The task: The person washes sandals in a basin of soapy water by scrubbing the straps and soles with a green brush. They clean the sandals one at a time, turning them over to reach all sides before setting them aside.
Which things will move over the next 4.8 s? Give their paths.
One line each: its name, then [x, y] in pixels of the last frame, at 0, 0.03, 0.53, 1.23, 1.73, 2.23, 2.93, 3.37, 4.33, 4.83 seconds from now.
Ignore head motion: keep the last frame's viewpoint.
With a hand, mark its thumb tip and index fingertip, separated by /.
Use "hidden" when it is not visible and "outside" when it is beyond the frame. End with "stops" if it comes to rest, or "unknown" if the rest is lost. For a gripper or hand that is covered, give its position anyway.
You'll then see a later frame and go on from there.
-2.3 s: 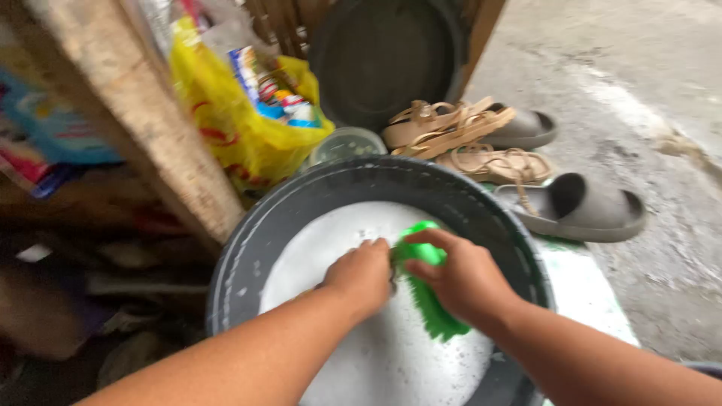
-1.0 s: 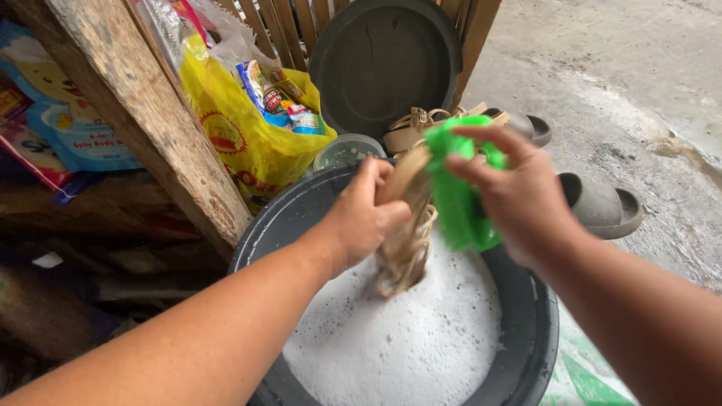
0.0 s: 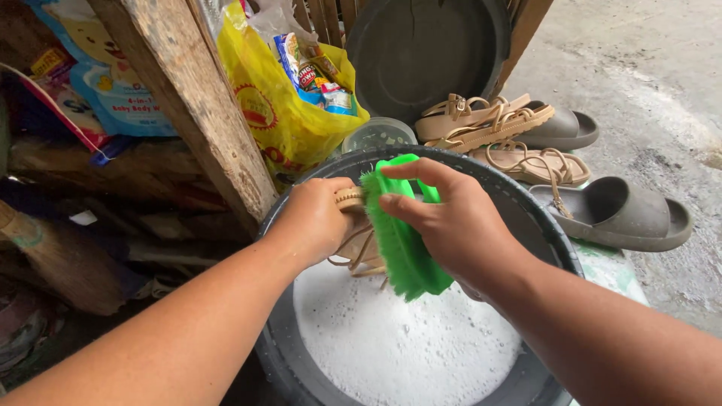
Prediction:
green scrub brush: [406, 231] [407, 228] [415, 243] [423, 265] [402, 274] [389, 269] [458, 284] [486, 304] [513, 230] [486, 293]
tan strappy sandal: [361, 231] [360, 231] [358, 236] [359, 246] [347, 247] [340, 249] [363, 263] [333, 260] [403, 249] [369, 242]
left hand: [370, 220]/[364, 209] [369, 218]/[363, 209] [357, 235]/[352, 220] [339, 246]/[341, 227] [338, 247]/[345, 225] [335, 250]/[345, 225] [329, 281]/[343, 234] [424, 278]/[406, 241] [444, 211]/[429, 179] [326, 263]/[330, 221]
right hand: [387, 200]/[387, 181] [384, 197]/[381, 177] [389, 215]/[392, 197] [397, 245]/[403, 229] [386, 255]/[393, 235] [369, 252]/[371, 223] [441, 263]/[446, 245] [472, 320]/[472, 263] [505, 191]/[508, 175] [475, 299]/[460, 259]

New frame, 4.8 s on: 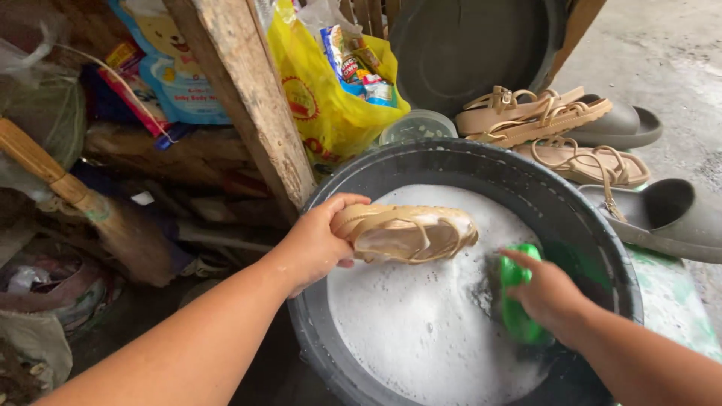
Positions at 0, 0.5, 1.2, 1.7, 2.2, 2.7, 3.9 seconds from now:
green scrub brush: [520, 293] [467, 239] [463, 250] [491, 254] [510, 266] [525, 305] [522, 204]
tan strappy sandal: [406, 232] [392, 241] [393, 243] [403, 244] [407, 256] [464, 255] [455, 223]
left hand: [363, 249]/[368, 210] [349, 251]/[369, 232] [360, 246]/[378, 229] [358, 248]/[375, 230] [355, 262]/[366, 246] [458, 278]/[441, 250] [471, 201]/[465, 173]
right hand: [508, 298]/[495, 257] [439, 215]/[439, 192] [428, 238]/[427, 213] [460, 229]/[459, 207] [482, 234]/[484, 213] [521, 319]/[512, 273] [504, 161]/[512, 128]

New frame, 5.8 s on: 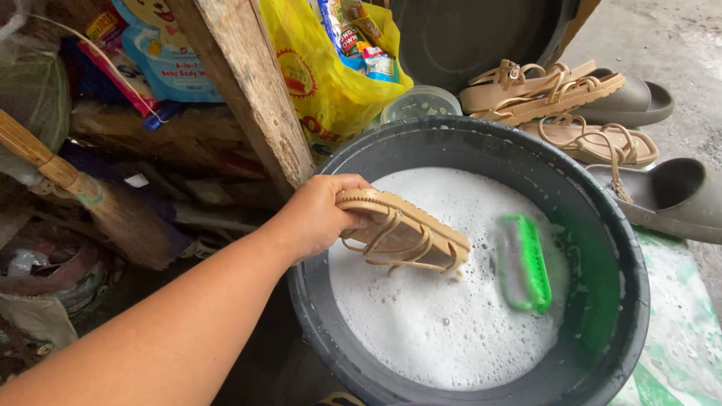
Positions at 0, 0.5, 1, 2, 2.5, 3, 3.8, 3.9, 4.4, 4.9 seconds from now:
green scrub brush: [526, 264] [526, 264] [509, 258] [492, 256] [495, 246] [444, 221] [416, 272] [434, 274] [635, 277] [721, 295]
tan strappy sandal: [404, 231] [398, 226] [401, 225] [391, 228] [393, 225] [385, 230] [387, 241] [393, 245] [453, 126] [563, 197]
left hand: [372, 224]/[380, 207] [365, 224]/[372, 207] [362, 222]/[371, 203] [359, 224]/[366, 202] [356, 221]/[363, 200] [356, 220]/[361, 220] [367, 232]/[372, 219] [368, 231]/[372, 215] [415, 101]/[421, 82] [534, 151]/[540, 157]

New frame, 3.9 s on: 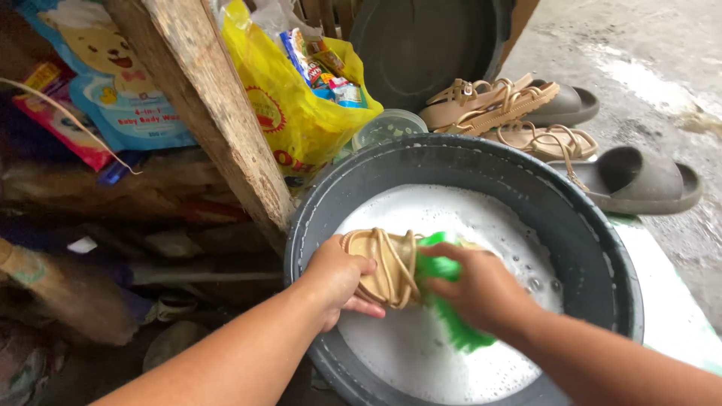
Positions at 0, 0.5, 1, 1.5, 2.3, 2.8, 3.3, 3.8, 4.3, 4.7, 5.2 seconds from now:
green scrub brush: [451, 291] [634, 269] [688, 274] [711, 217] [702, 186] outside outside outside outside [702, 183] [569, 270]
tan strappy sandal: [397, 266] [447, 148] [543, 203] [610, 157] hidden hidden hidden hidden hidden hidden hidden
tan strappy sandal: [502, 109] [502, 109] [502, 109] [502, 109] [502, 109] [502, 109] [546, 97] [569, 93] [667, 67] [530, 194] [469, 226]
left hand: [373, 256]/[371, 239] [410, 127]/[412, 109] [513, 164]/[518, 169] [570, 131]/[554, 144] [579, 168]/[556, 174] [545, 140]/[534, 145] [499, 129]/[486, 111] [520, 132]/[506, 105] [588, 101]/[583, 84] [487, 219]/[491, 196] [414, 225]/[394, 213]
right hand: [421, 283]/[414, 247] [604, 246]/[626, 215] [684, 255]/[698, 229] [693, 211]/[692, 190] [680, 186]/[676, 164] [702, 185]/[690, 162] [697, 188]/[679, 166] [690, 188]/[673, 166] [686, 191]/[673, 166] [652, 184]/[643, 150] [544, 259]/[548, 224]

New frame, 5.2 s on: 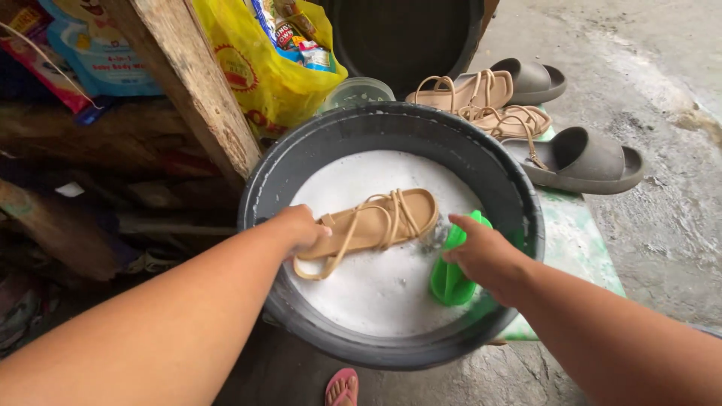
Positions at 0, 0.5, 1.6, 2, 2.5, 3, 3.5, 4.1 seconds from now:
green scrub brush: [458, 262] [456, 244] [442, 256] [452, 263] [436, 256] [492, 251] [386, 281] [348, 295]
tan strappy sandal: [367, 228] [361, 221] [358, 249] [363, 256] [354, 252] [351, 258] [339, 266] [370, 250]
left hand: [327, 231]/[307, 221] [344, 247]/[327, 256] [320, 249]/[318, 228] [319, 248]/[319, 231] [315, 252]/[318, 234] [325, 246]/[316, 237] [314, 236]/[327, 253] [308, 239]/[331, 258]
right hand: [443, 253]/[448, 217] [440, 256]/[436, 219] [414, 236]/[418, 219] [431, 240]/[436, 224] [402, 241]/[408, 224] [467, 262]/[470, 231] [353, 275]/[354, 248] [340, 281]/[342, 260]

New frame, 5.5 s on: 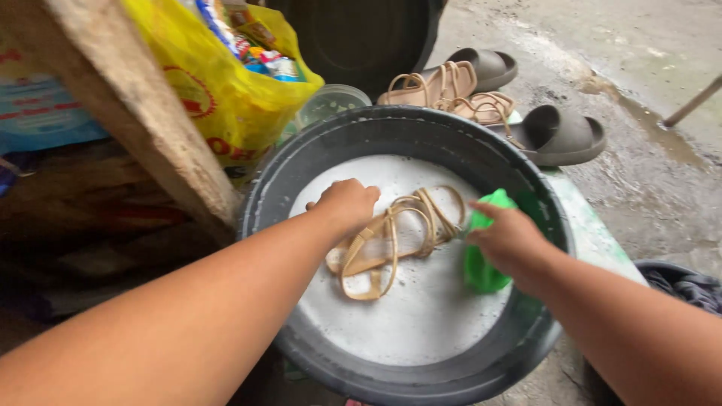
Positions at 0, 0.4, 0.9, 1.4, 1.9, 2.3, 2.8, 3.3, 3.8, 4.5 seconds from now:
green scrub brush: [489, 244] [465, 266] [471, 183] [420, 183] [442, 178] [439, 183] [442, 176] [442, 167] [453, 148] [473, 109]
tan strappy sandal: [389, 239] [384, 258] [415, 228] [394, 228] [391, 227] [386, 236] [375, 223] [385, 226] [378, 216] [391, 200]
left hand: [377, 194]/[362, 205] [402, 236]/[381, 231] [411, 203]/[404, 193] [382, 181]/[391, 178] [388, 192]/[388, 181] [384, 197]/[386, 187] [376, 184]/[378, 176] [388, 187]/[393, 181] [381, 181]/[386, 173] [386, 173]/[385, 159]
right hand: [469, 236]/[468, 205] [455, 265]/[446, 224] [436, 174]/[433, 155] [403, 166]/[396, 138] [413, 178]/[401, 151] [411, 181]/[400, 157] [404, 177]/[393, 152] [407, 170]/[393, 146] [418, 154]/[406, 131] [444, 101]/[437, 83]

